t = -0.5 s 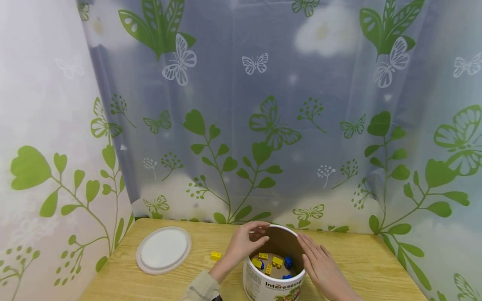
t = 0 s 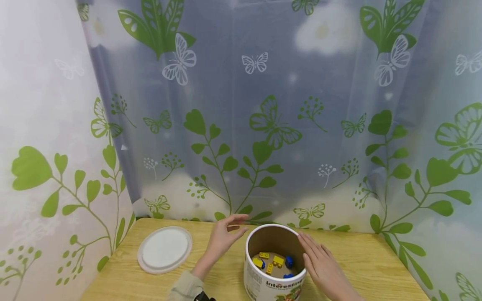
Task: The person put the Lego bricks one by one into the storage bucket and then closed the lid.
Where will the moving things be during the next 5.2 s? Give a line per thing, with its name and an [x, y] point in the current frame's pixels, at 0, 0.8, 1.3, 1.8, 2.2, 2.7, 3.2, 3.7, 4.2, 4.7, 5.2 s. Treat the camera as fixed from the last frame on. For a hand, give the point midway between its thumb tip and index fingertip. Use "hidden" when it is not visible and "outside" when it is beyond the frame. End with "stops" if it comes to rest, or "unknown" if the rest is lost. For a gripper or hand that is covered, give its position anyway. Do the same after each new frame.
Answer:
yellow Lego brick: [217, 254] [217, 254] [217, 254] [217, 254] [217, 254] [225, 242] [235, 231] [253, 227] [268, 235] [278, 244] hidden
left hand: [247, 219] [225, 230] [222, 243] [223, 248] [222, 250] [229, 238] [239, 227] [256, 224] [270, 231] [279, 240] [280, 236]

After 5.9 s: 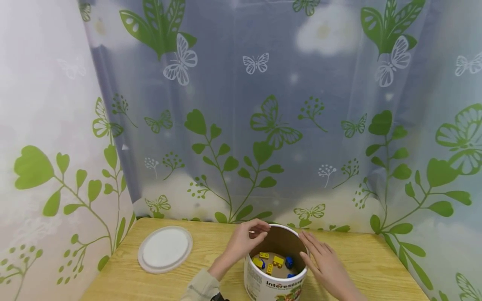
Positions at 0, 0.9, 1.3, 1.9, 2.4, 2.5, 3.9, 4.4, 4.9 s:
round white bucket lid: [165, 248] [165, 248] [165, 248] [165, 248] [165, 248] [165, 248] [181, 267] stops
left hand: [267, 226] [221, 220] [191, 221] [153, 235] [142, 247] [142, 248] [159, 259] [160, 262] [160, 255]
right hand: [295, 238] [247, 229] [220, 229] [205, 235] [207, 241] [207, 241] [211, 254] [211, 261] [212, 256]

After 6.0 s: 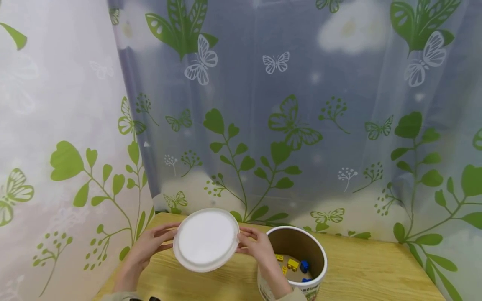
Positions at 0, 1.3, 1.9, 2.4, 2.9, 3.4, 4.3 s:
round white bucket lid: [206, 239] [278, 244] [285, 244] [286, 227] [285, 234] [289, 241] hidden
left hand: [183, 222] [247, 223] [252, 225] [253, 223] [253, 219] [258, 225] unknown
right hand: [239, 226] [307, 231] [315, 237] [318, 229] [316, 228] [320, 236] unknown

